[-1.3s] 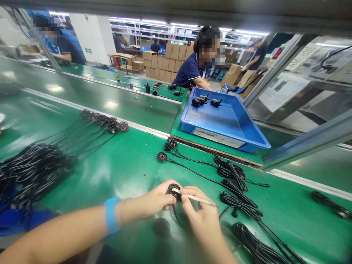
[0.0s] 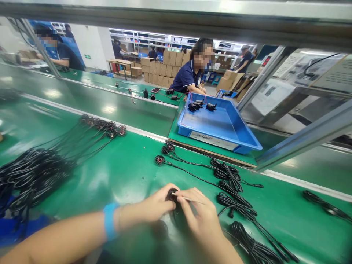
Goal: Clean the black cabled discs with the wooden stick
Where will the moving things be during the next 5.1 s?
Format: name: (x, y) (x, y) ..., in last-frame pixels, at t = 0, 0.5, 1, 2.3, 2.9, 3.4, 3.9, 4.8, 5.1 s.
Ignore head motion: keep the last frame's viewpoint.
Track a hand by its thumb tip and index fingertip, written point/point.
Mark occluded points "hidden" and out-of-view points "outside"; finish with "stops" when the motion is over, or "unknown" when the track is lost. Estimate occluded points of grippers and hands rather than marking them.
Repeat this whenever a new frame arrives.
wooden stick: (190, 199) (200, 186) (206, 190) (179, 187) stops
black cabled disc: (172, 197) (172, 194) (171, 197) (163, 203) (163, 203) (163, 203) (163, 203) (163, 203) hidden
black cabled disc: (159, 160) (159, 160) (159, 160) (165, 170) (171, 182) (174, 192) (174, 191) (170, 187) (171, 190)
left hand: (176, 206)/(180, 197) (170, 207)/(180, 193) (173, 205)/(179, 197) (168, 179)/(169, 161) (171, 184)/(176, 174) (174, 191)/(181, 183) (174, 186)/(182, 189) (171, 181)/(175, 179) (173, 184)/(177, 183)
right hand: (182, 197)/(177, 196) (194, 187)/(196, 196) (194, 191)/(189, 194) (278, 237)/(272, 226) (179, 204)/(175, 188) (180, 209)/(176, 187) (179, 210)/(173, 189) (184, 206)/(179, 201) (189, 207)/(183, 207)

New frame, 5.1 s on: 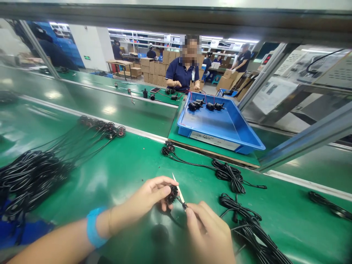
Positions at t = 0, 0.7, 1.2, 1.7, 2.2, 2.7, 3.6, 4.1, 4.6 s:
black cabled disc: (171, 194) (174, 199) (174, 199) (172, 200) (171, 201) (173, 203) (171, 202) (172, 205) (173, 207)
left hand: (173, 187)/(177, 186) (173, 191)/(181, 192) (176, 204)/(182, 192) (172, 202)/(181, 194) (172, 206)/(183, 196) (178, 204)/(184, 199) (175, 204)/(181, 197) (174, 212)/(183, 205) (174, 211)/(186, 200)
right hand: (189, 212)/(183, 211) (186, 213)/(185, 220) (181, 217)/(182, 223) (176, 221)/(175, 220) (174, 219)/(176, 222) (175, 219)/(177, 225) (178, 218)/(177, 213) (177, 219)/(179, 214) (178, 219)/(180, 213)

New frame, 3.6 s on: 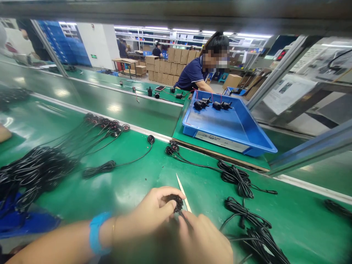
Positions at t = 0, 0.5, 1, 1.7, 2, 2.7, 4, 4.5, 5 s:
black cabled disc: (175, 204) (176, 207) (177, 208) (175, 207) (177, 209) (175, 208) (174, 208) (176, 217) (178, 210)
left hand: (179, 206)/(185, 199) (178, 214)/(188, 208) (178, 213)/(190, 202) (178, 210)/(187, 204) (177, 214)/(189, 206) (176, 215)/(188, 203) (177, 211)/(185, 207) (178, 226)/(182, 225) (178, 216)/(183, 215)
right hand: (182, 220)/(181, 215) (181, 222)/(183, 216) (182, 221)/(185, 216) (177, 224)/(180, 222) (179, 227)/(178, 220) (181, 222)/(182, 217) (185, 218)/(181, 219) (183, 225)/(184, 233) (185, 219)/(183, 222)

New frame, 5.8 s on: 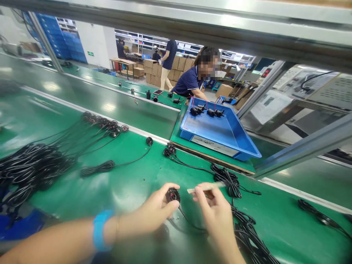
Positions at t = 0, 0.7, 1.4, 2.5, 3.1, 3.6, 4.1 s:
wooden stick: (206, 188) (197, 210) (212, 219) (194, 211) (210, 225) (206, 220) (196, 184)
black cabled disc: (172, 197) (173, 205) (174, 204) (174, 210) (174, 207) (173, 203) (170, 188)
left hand: (177, 203)/(180, 190) (176, 213)/(182, 203) (176, 213)/(181, 200) (181, 219)/(183, 212) (182, 220)/(180, 203) (177, 214)/(180, 198) (172, 199)/(175, 184)
right hand: (194, 190)/(193, 192) (185, 207)/(183, 209) (192, 213)/(192, 210) (184, 211)/(179, 215) (192, 214)/(188, 214) (194, 209)/(189, 210) (202, 193)/(201, 191)

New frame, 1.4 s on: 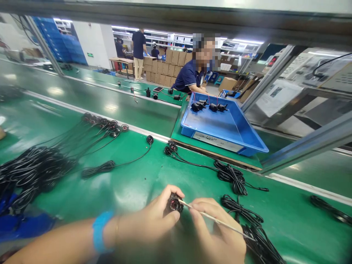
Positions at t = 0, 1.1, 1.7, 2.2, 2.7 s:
wooden stick: (215, 219) (195, 211) (213, 227) (209, 221) (199, 182)
black cabled disc: (175, 204) (176, 210) (175, 206) (174, 202) (171, 187)
left hand: (177, 213)/(183, 199) (182, 219)/(184, 212) (184, 220)/(181, 203) (178, 214)/(181, 197) (174, 198)/(177, 183)
right hand: (194, 212)/(193, 210) (185, 210)/(180, 215) (193, 214)/(189, 215) (196, 209)/(190, 210) (205, 191)/(204, 189)

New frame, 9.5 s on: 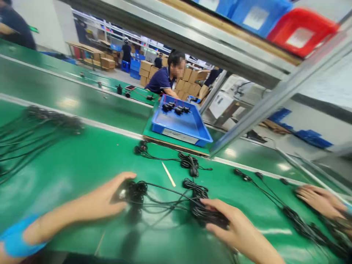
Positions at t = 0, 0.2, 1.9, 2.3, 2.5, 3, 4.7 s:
wooden stick: (169, 175) (169, 175) (169, 175) (169, 175) (169, 175) (169, 175) (172, 189)
bunch of black cabled discs: (168, 202) (170, 205) (192, 220) (246, 245) (268, 232) (249, 186) (249, 186)
left hand: (124, 201)/(136, 178) (127, 222)/(139, 178) outside/(161, 215) outside/(214, 232) (235, 236)/(243, 215) (175, 175)/(185, 165) unknown
right hand: (214, 227)/(203, 204) (210, 231)/(206, 191) unknown

